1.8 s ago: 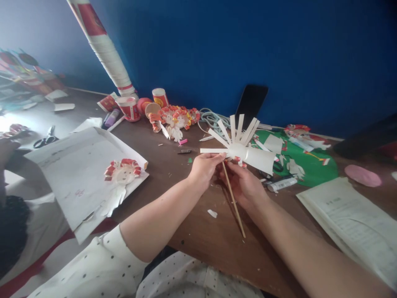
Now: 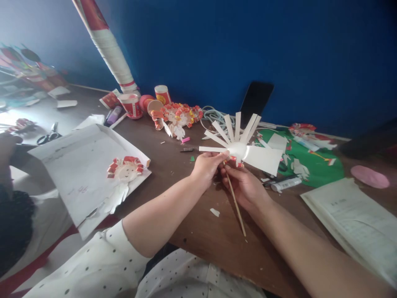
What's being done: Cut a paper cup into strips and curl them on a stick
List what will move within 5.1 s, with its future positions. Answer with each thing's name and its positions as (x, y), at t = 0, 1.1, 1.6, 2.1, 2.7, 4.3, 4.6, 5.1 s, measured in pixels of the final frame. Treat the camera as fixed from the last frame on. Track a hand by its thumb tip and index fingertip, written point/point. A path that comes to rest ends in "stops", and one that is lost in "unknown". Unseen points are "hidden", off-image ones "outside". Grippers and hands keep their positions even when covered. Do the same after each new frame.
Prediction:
wooden stick: (235, 199) (236, 200) (235, 198) (236, 199) (239, 195) (239, 191) (236, 192) (250, 210)
left hand: (231, 151)/(224, 158) (229, 153)/(224, 161) (229, 154)/(223, 161) (226, 154)/(223, 160) (227, 151)/(223, 159) (210, 148)/(213, 152) (215, 147)/(211, 154) (216, 146)/(210, 154)
right hand: (225, 166)/(225, 161) (226, 166)/(226, 162) (224, 166)/(224, 163) (224, 166)/(223, 162) (228, 165)/(227, 159) (220, 161)/(221, 156) (219, 164)/(217, 159) (220, 181)/(221, 177)

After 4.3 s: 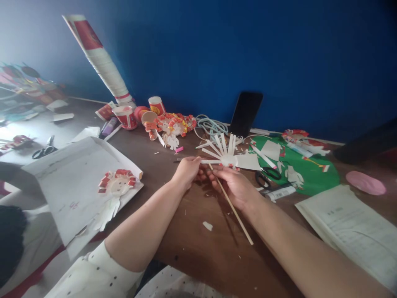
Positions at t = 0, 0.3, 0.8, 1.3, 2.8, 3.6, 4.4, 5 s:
wooden stick: (231, 204) (228, 205) (242, 223) (233, 235) stops
black-handled scissors: (265, 178) (265, 178) (265, 178) (265, 178) (297, 171) (218, 186) stops
left hand: (203, 158)/(206, 162) (207, 157)/(204, 165) (208, 156)/(202, 165) (209, 162)/(210, 166) stops
right hand: (212, 172)/(212, 168) (211, 175)/(209, 170) (212, 193)/(213, 188) (274, 176)/(274, 170) (292, 173)/(288, 164) (213, 189)/(218, 189) (208, 188)/(214, 187) (211, 187)/(218, 194)

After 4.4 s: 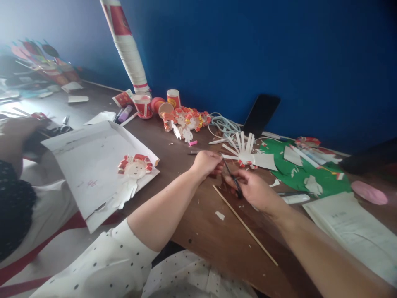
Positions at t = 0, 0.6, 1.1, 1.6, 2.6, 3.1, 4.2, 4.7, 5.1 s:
wooden stick: (245, 225) (245, 225) (245, 225) (245, 225) (247, 191) (239, 189) (240, 190) stops
black-handled scissors: (233, 178) (234, 178) (282, 192) (290, 198) stops
right hand: (224, 180)/(228, 180) (227, 179)/(232, 186) (288, 199)/(281, 189) (292, 192)/(289, 187) (238, 175)/(233, 171) (229, 168)/(226, 161) (231, 170)/(227, 157) stops

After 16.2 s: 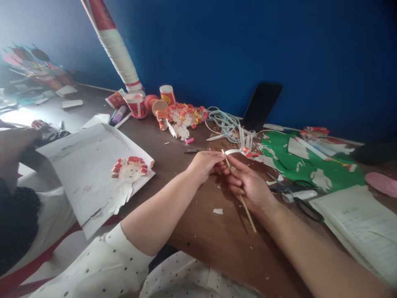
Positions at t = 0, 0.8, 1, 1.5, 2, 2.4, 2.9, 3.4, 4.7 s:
white paper cup cut into strips: (248, 149) (244, 152) (244, 152) (243, 153) (242, 154) (243, 151) (243, 151) (241, 152) (240, 154)

